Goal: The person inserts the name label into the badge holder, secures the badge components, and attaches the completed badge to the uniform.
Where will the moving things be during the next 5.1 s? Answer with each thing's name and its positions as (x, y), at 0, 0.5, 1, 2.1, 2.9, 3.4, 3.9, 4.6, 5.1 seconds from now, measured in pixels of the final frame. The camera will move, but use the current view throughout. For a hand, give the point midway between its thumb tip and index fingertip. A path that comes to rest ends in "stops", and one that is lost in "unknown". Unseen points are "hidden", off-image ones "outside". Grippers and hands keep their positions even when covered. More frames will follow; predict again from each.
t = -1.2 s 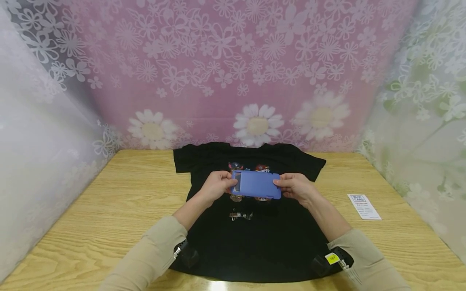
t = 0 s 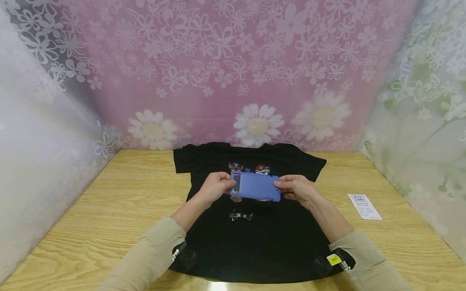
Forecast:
blue badge holder back cover: (260, 187) (261, 187) (262, 186) (264, 187) (264, 187) (267, 188) (269, 188) (272, 189) (274, 188)
right hand: (280, 184) (282, 183) (282, 183) (283, 183) (284, 183) (287, 184) (288, 184) (292, 184) (294, 183)

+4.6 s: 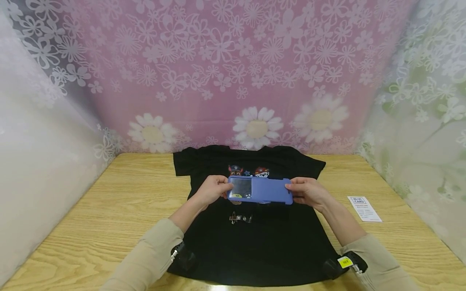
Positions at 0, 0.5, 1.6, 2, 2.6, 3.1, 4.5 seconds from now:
blue badge holder back cover: (272, 191) (273, 191) (287, 194) (285, 207) (285, 212) stops
right hand: (291, 186) (293, 185) (307, 189) (301, 200) (303, 206) (311, 201) (363, 192)

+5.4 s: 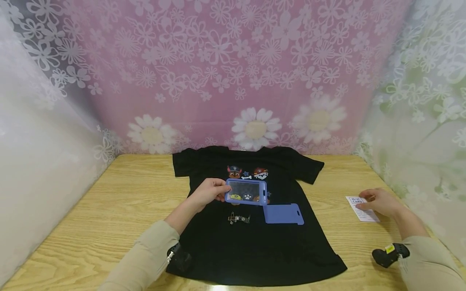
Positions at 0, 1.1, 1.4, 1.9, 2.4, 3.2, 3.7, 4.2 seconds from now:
white printed name label: (363, 209) (364, 210) (363, 209) (364, 210) (362, 207) (352, 201) (337, 193) (323, 191)
right hand: (361, 201) (361, 202) (363, 200) (366, 199) (368, 194) (358, 188) (345, 182) (332, 180)

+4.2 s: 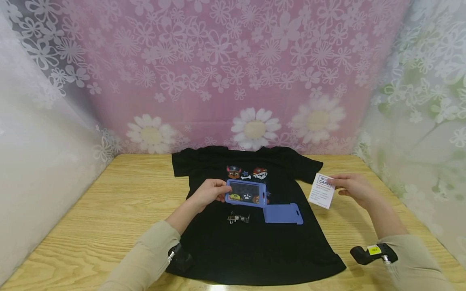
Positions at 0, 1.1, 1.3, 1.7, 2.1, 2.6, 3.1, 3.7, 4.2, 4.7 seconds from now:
white printed name label: (322, 191) (299, 186) (296, 182) (291, 180) (287, 180) (280, 177) (272, 178) (262, 182) (257, 185) (253, 186)
right hand: (331, 180) (315, 181) (313, 181) (308, 181) (305, 180) (298, 178) (290, 178) (280, 182) (274, 188) (270, 190)

